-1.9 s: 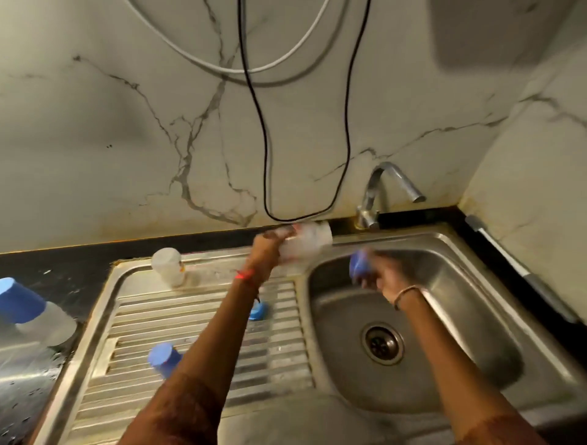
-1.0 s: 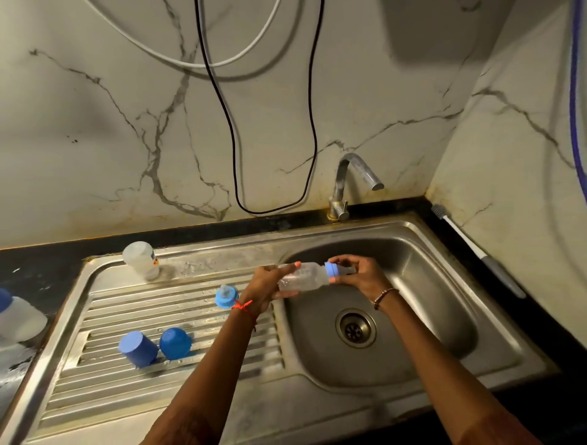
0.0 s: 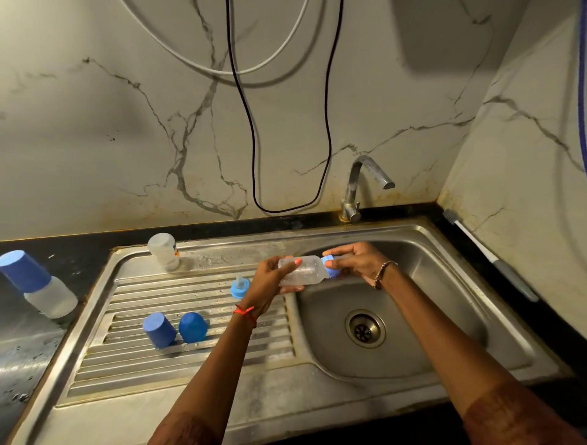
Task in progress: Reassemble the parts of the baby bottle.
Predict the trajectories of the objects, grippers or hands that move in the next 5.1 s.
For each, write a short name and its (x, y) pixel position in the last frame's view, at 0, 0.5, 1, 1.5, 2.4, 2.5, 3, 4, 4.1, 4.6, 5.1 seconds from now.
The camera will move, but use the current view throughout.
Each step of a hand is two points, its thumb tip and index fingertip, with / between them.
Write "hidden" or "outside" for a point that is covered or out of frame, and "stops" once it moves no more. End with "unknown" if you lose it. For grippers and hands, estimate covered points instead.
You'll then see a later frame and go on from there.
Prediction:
plain clear baby bottle body: (302, 271) (296, 267) (290, 266) (276, 258) (134, 279) (131, 283) (186, 251) (284, 252) (286, 253) (292, 252) (267, 254)
periwinkle nipple ring: (331, 266) (327, 265) (319, 265) (304, 257) (164, 267) (161, 270) (213, 243) (311, 247) (314, 248) (316, 242) hidden
periwinkle flat-topped bottle cap: (160, 329) (160, 329) (160, 329) (160, 329) (160, 329) (157, 327) (250, 246) (329, 243) (331, 243) (332, 235) (294, 224)
left hand: (300, 262)/(297, 259) (297, 266)/(289, 252) (290, 265)/(283, 251) (274, 258)/(269, 243) (130, 276)/(120, 264) (126, 280)/(114, 269) (178, 247)/(172, 237) (282, 246)/(278, 238) (284, 246)/(281, 240) (289, 240)/(295, 240) (276, 253)/(267, 233)
right hand: (329, 265)/(326, 258) (319, 251)/(320, 256) (314, 259)/(312, 261) (301, 256)/(298, 254) (161, 327)/(162, 298) (153, 336)/(149, 309) (247, 240)/(249, 239) (327, 249)/(327, 232) (327, 250)/(330, 232) (329, 240)/(330, 226) (291, 221)/(295, 214)

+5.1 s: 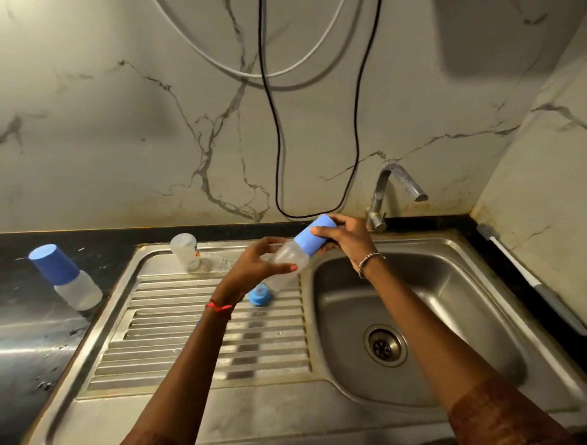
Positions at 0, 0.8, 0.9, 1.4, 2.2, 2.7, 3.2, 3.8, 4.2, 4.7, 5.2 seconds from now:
plain clear baby bottle body: (286, 262) (57, 326) stops
periwinkle flat-topped bottle cap: (316, 234) (24, 302) (30, 300) stops
small printed baby bottle body: (186, 251) (186, 251) (186, 251) (186, 251) (273, 210) (342, 271) (337, 276) (336, 278) (332, 278) (325, 282) (311, 276)
sky-blue nipple ring: (260, 295) (260, 295) (260, 295) (260, 295) (294, 296) (382, 312) (385, 312) (366, 273) (363, 278) (356, 289) (341, 282)
left hand: (296, 264)/(288, 241) (68, 323)/(32, 319) (70, 322)/(33, 318) (131, 290)/(105, 268) (269, 202)/(262, 199) (353, 272)/(335, 256) (343, 264)/(331, 267) (341, 269)/(337, 268) (341, 282)/(334, 268) (335, 291)/(328, 267) (320, 282)/(315, 260)
right hand: (313, 231)/(318, 223) (237, 265)/(236, 252) (238, 265)/(237, 253) (249, 278)/(247, 262) (290, 309)/(288, 293) (375, 317)/(373, 303) (377, 316)/(384, 300) (364, 280)/(360, 258) (358, 269)/(354, 271) (351, 267)/(344, 293) (340, 257)/(333, 294)

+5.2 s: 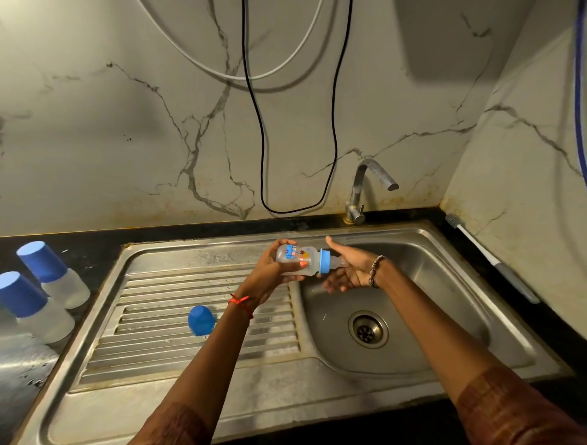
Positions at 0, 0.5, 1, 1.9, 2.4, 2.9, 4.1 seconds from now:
small printed baby bottle body: (298, 260) (292, 258) (258, 243) (191, 263) (235, 258) (246, 259) (219, 253)
sky-blue nipple ring: (326, 261) (321, 261) (286, 243) (218, 258) (261, 255) (270, 253) hidden
blue dome-shaped bottle cap: (202, 320) (202, 320) (202, 320) (248, 290) (343, 302) (285, 251) (243, 227)
left hand: (306, 264)/(301, 245) (299, 266)/(293, 245) (267, 250)/(261, 231) (199, 266)/(189, 254) (241, 258)/(235, 249) (251, 256)/(248, 249) (222, 248)/(223, 244)
right hand: (323, 242)/(318, 277) (314, 247)/(311, 264) (309, 241)/(290, 270) (236, 291)/(238, 283) (332, 304)/(334, 295) (283, 259)/(281, 240) (231, 237)/(236, 239)

